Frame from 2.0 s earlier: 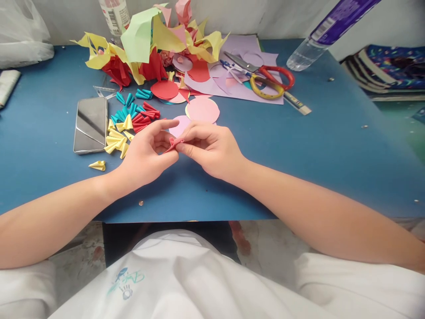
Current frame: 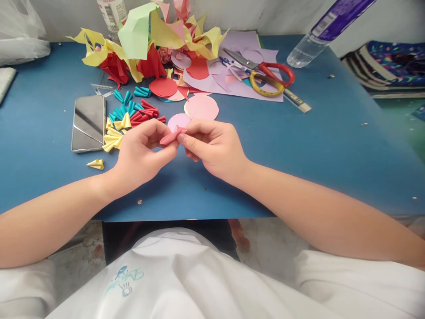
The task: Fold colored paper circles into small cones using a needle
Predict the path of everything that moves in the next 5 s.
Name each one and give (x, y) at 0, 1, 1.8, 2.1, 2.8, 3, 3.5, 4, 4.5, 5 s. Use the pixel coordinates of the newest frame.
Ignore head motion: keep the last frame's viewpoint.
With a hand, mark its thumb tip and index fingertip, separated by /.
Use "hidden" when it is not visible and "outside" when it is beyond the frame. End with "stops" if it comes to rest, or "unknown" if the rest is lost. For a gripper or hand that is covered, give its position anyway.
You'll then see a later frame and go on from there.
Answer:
pink paper circle: (172, 136) (173, 142) (172, 140) (171, 142) (175, 147) (172, 144) (169, 139) (169, 138) (170, 135) (172, 134)
left hand: (181, 143)/(166, 148) (185, 150)/(168, 157) (183, 147)/(169, 153) (188, 148)/(170, 153) (186, 155)/(173, 156) (185, 151)/(171, 153) (180, 146)/(169, 149) (188, 145)/(170, 147) (184, 141)/(171, 145) (188, 141)/(169, 145)
right hand: (167, 143)/(178, 142) (166, 152)/(182, 147) (168, 143)/(179, 140) (165, 148)/(182, 142) (163, 144)/(181, 145) (165, 144)/(179, 144) (168, 140)/(181, 136) stops

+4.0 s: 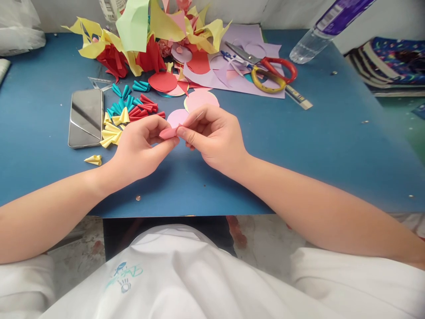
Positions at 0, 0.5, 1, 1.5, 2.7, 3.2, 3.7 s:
left hand: (188, 141)/(169, 143) (183, 137)/(170, 141) (188, 137)/(168, 141) (187, 144)/(169, 142) (181, 142)/(171, 142) (178, 145)/(171, 144) (180, 148)/(170, 147)
right hand: (164, 132)/(184, 129) (162, 136)/(183, 130) (162, 138)/(183, 131) (162, 139)/(188, 133) (168, 139)/(191, 132) (167, 139)/(191, 133) (166, 142)/(190, 137)

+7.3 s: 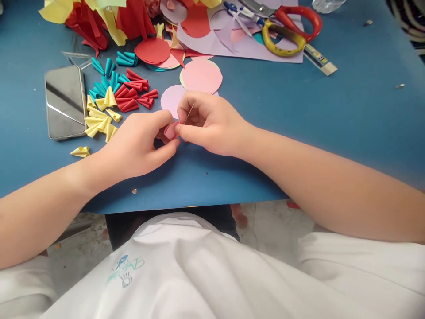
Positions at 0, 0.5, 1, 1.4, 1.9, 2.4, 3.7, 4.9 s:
pink paper circle: (171, 131) (173, 132) (172, 133) (173, 134) (173, 134) (174, 134) (171, 130) (168, 123)
left hand: (171, 138)/(164, 144) (172, 141)/(171, 144) (171, 145)/(167, 147) (170, 145)/(166, 146) (169, 147)/(166, 146) (170, 148)/(166, 146) (173, 137)/(160, 142) (176, 131)/(159, 134)

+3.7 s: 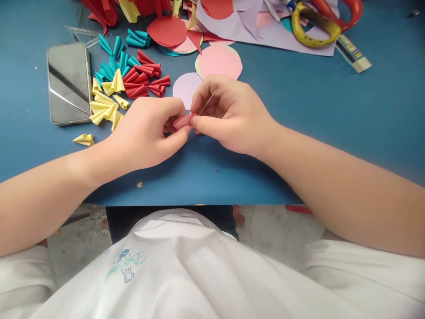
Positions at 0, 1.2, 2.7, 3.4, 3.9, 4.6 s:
pink paper circle: (183, 121) (181, 112) (177, 113) stops
thin metal needle: (207, 102) (207, 91) (208, 91) (208, 90) (202, 93) (184, 123)
left hand: (185, 129)/(171, 134) (189, 122)/(170, 125) (187, 122)/(169, 123) (189, 122)/(168, 125) (190, 122)/(167, 124) (195, 124)/(172, 121)
right hand: (176, 133)/(196, 115) (171, 121)/(191, 101) (168, 122)/(194, 107) (169, 120)/(187, 107) (169, 115)/(188, 110) (172, 110)/(191, 106)

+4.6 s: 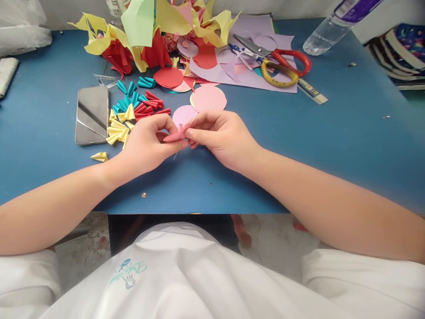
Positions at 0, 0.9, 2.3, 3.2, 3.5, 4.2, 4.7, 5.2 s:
pink paper circle: (177, 135) (182, 135) (180, 133) (177, 130) (178, 128) (175, 126) (176, 126) (176, 130)
thin metal needle: (182, 144) (199, 124) (199, 122) (200, 120) (199, 116) (197, 119) (204, 116) (199, 119)
left hand: (191, 144)/(173, 142) (190, 144)/(174, 145) (189, 142)/(173, 143) (189, 138)/(172, 140) (191, 136)/(170, 137) (193, 139)/(174, 135) (197, 139)/(177, 131) (191, 141)/(179, 137)
right hand: (173, 135)/(187, 131) (178, 136)/(190, 133) (173, 140)/(188, 133) (175, 136)/(187, 130) (183, 123)/(189, 126) (178, 136)/(188, 123) stops

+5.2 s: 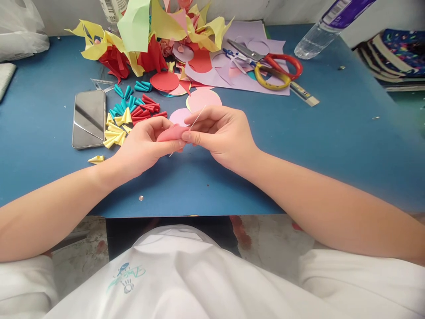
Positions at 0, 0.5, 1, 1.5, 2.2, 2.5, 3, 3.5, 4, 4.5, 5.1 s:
thin metal needle: (194, 122) (192, 125) (195, 122) (188, 124) hidden hidden hidden (187, 124) (186, 127) (180, 124) (176, 127)
left hand: (188, 144)/(176, 140) (184, 145)/(176, 149) (192, 146)/(177, 146) (181, 141)/(176, 145) (177, 145)/(169, 150) (177, 142)/(169, 147) (183, 136)/(175, 148) (184, 140)/(173, 153) (181, 142)/(166, 153) (183, 143)/(167, 154) (180, 147)/(162, 151)
right hand: (172, 142)/(187, 125) (169, 143)/(187, 127) (168, 142)/(186, 128) (171, 141)/(179, 135) (166, 152)/(183, 142) (166, 144)/(180, 140) (166, 140)/(184, 139) (168, 146)/(186, 145) (167, 151)/(180, 142) (167, 153)/(186, 145) (173, 146)/(166, 132)

